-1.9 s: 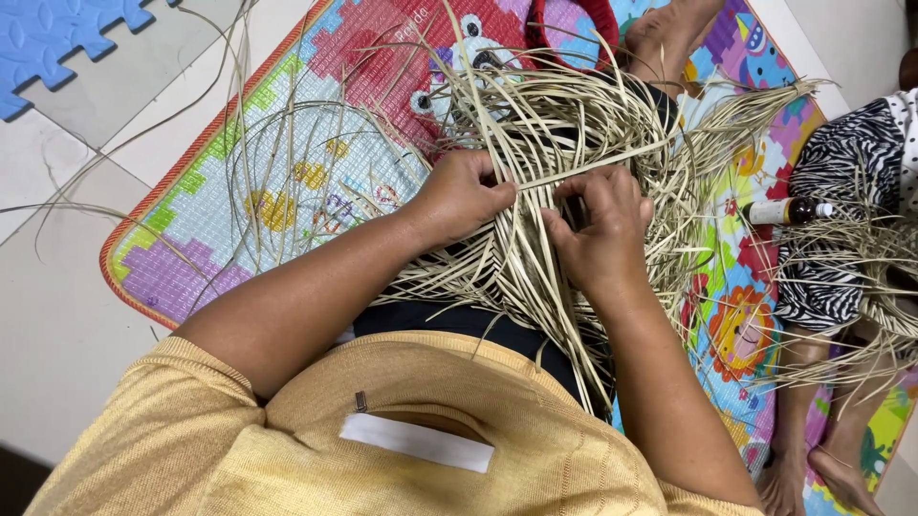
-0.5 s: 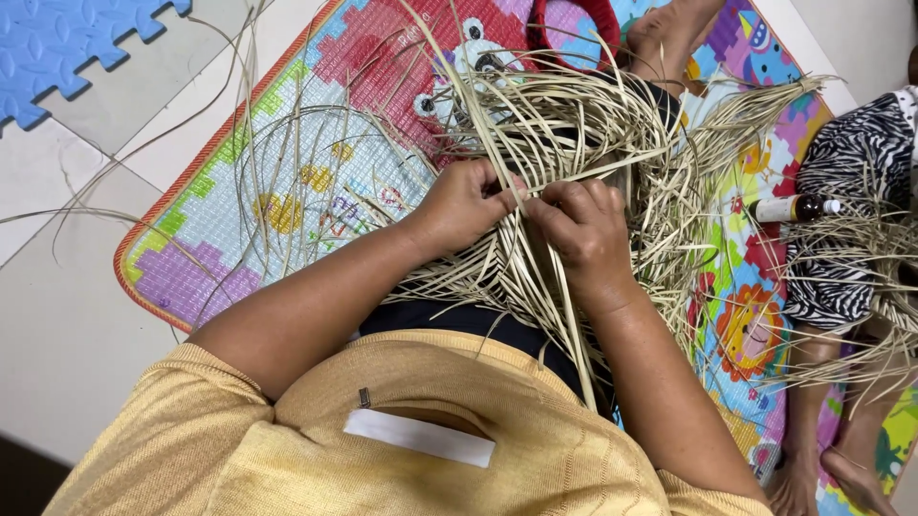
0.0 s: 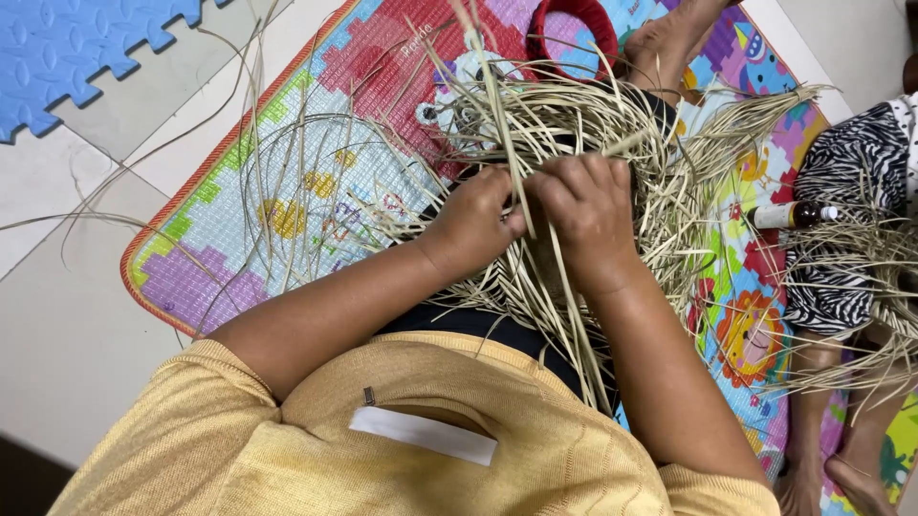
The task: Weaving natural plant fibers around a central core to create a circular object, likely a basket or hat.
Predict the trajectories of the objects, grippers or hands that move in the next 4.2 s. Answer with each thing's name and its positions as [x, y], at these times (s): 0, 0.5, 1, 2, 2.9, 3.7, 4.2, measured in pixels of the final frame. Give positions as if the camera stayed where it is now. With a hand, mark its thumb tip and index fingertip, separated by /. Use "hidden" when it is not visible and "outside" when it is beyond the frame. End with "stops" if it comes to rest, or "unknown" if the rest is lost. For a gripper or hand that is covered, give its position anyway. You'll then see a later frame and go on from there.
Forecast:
right hand: [523, 192]/[524, 187] [552, 216]/[541, 200] [537, 234]/[532, 221] [549, 196]/[549, 199] [545, 214]/[541, 195] [540, 222]/[538, 216] [556, 170]/[556, 164]

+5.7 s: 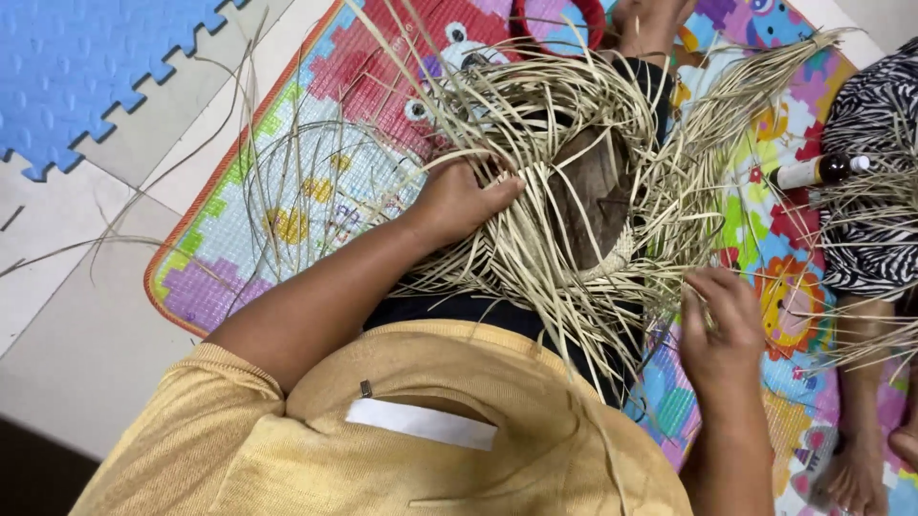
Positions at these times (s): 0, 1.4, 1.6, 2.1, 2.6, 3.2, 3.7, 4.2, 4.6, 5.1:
partly woven straw hat on a round wooden form: [577, 198] [553, 186] [551, 185] [548, 184] [547, 180] [549, 182] [554, 186] [560, 189] stops
left hand: [515, 181]/[487, 164] [487, 196]/[494, 195] [487, 194]/[494, 197] [487, 197]/[493, 198] [499, 195]/[500, 190] [495, 189]/[496, 194] [494, 186]/[482, 190] [521, 175]/[494, 170] [530, 171]/[516, 172] [558, 166]/[517, 160]
right hand: [686, 298]/[688, 281] [515, 198]/[502, 189] [507, 191]/[500, 180] [501, 205]/[499, 200] [503, 172]/[496, 165] [514, 208]/[513, 199] [487, 220]/[495, 221] [593, 266]/[589, 254] [612, 214]/[611, 218] [614, 205]/[607, 210]

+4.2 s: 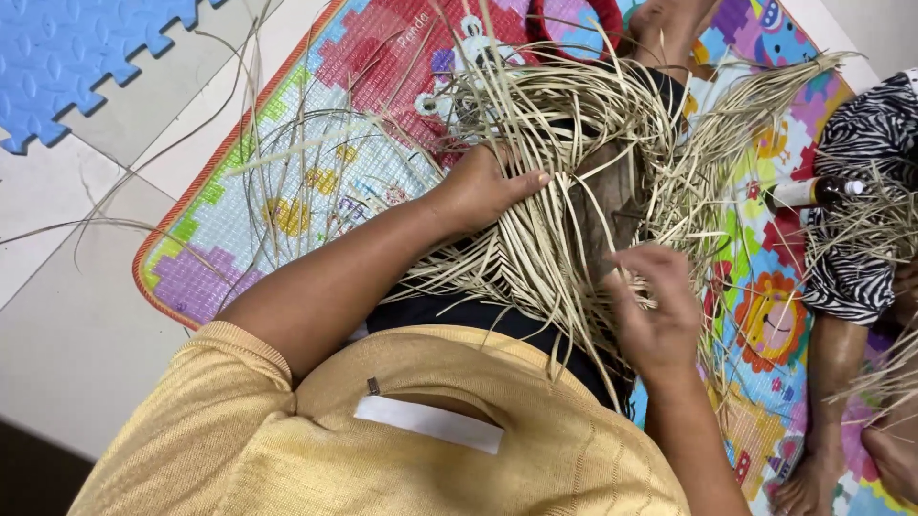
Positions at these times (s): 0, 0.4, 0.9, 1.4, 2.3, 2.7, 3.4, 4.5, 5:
left hand: [544, 181]/[513, 174] [555, 179]/[537, 178] [584, 176]/[539, 166] [552, 210]/[528, 237] [550, 208]/[512, 241] [541, 209]/[506, 236] [553, 218]/[508, 254] [556, 228]/[511, 256] [555, 227]/[528, 247]
right hand: [609, 278]/[606, 265] [627, 227]/[625, 230] [630, 217]/[623, 222] [639, 205]/[626, 208] [580, 282]/[578, 275] [713, 356]/[711, 360] [587, 194]/[578, 197] [591, 227]/[595, 227] [551, 175]/[552, 178]

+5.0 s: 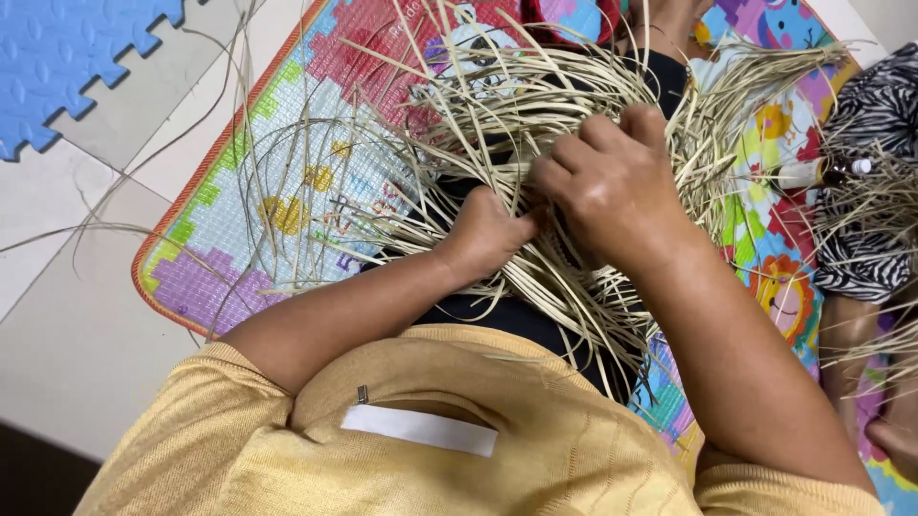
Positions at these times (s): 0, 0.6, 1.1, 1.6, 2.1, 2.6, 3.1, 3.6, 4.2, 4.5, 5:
partly woven straw hat on a round wooden form: [571, 189] [583, 196] [586, 190] [575, 191] [588, 195] [594, 195] [573, 190] [576, 194] [569, 190] [543, 169] [546, 194]
left hand: [548, 218]/[522, 240] [549, 204]/[507, 237] [545, 201]/[501, 242] [544, 202]/[503, 238] [544, 190]/[509, 212] [546, 193]/[510, 211] [509, 202]/[502, 193] [486, 217]/[479, 218] [478, 183]/[469, 198] [419, 115]/[430, 125] [439, 152]/[444, 160]
right hand: [538, 164]/[540, 167] [610, 135]/[606, 135] [553, 189]/[555, 183] [542, 201]/[546, 199] [458, 299]/[464, 299] [399, 316]/[417, 318] [569, 243]/[557, 219] [629, 250]/[624, 238] [613, 232]/[620, 223] [618, 240]/[633, 199] [596, 271]/[615, 244]

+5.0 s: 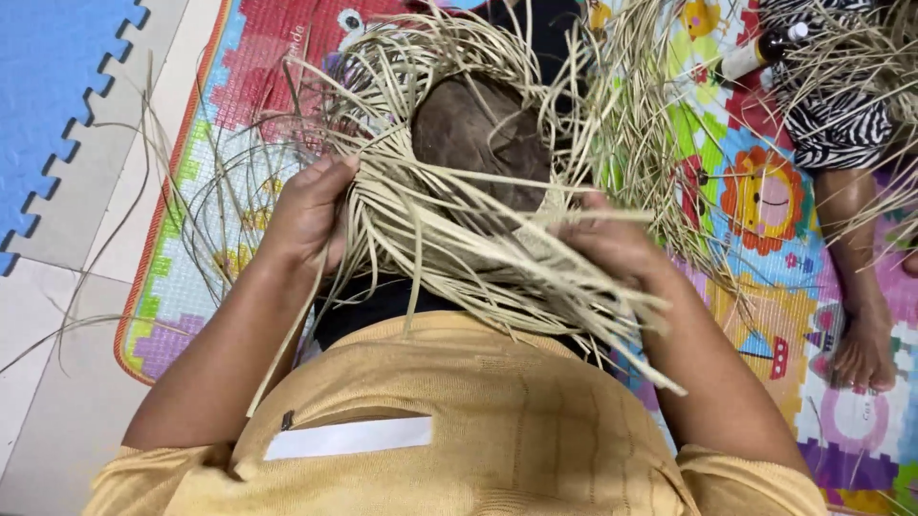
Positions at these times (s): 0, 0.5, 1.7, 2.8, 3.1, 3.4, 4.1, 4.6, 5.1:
partly woven straw hat on a round wooden form: [470, 169] [501, 156] [501, 179] [478, 181] [479, 182] [482, 186] [487, 178] [492, 183] [476, 184]
left hand: [347, 162]/[356, 168] [372, 102]/[390, 107] [396, 195]/[394, 201] [398, 209]/[400, 219] [401, 207]/[404, 213] [393, 213]/[415, 211] [439, 185]/[422, 190] [424, 194]/[430, 197] [428, 186]/[416, 211]
right hand: [544, 233]/[566, 197] [638, 168]/[629, 153] [550, 257]/[593, 170] [450, 223]/[433, 184] [457, 219]/[440, 181] [465, 205]/[438, 178] [483, 187]/[459, 160] [476, 206]/[480, 182] [469, 216]/[474, 162]

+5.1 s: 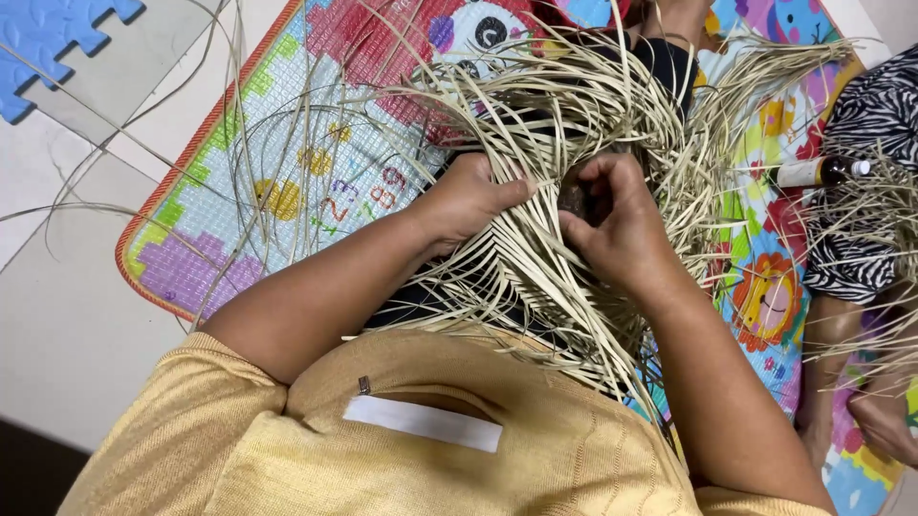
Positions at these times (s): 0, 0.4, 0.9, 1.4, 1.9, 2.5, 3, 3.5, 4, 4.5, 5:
left hand: [542, 187]/[516, 206] [531, 188]/[523, 201] [548, 189]/[517, 213] [536, 187]/[528, 199] [543, 186]/[525, 208] [546, 180]/[518, 211] [549, 189]/[535, 205] [550, 180]/[541, 193] [540, 178]/[541, 191] [547, 190]/[544, 196] [551, 186]/[535, 201]
right hand: [551, 227]/[579, 180] [579, 190]/[587, 162] [542, 197]/[541, 177] [543, 216]/[543, 209] [550, 211]/[549, 198] [568, 198]/[563, 190] [558, 187]/[549, 180] [560, 215]/[555, 210] [564, 203]/[558, 197] [560, 168]/[557, 170] [574, 179]/[570, 178]

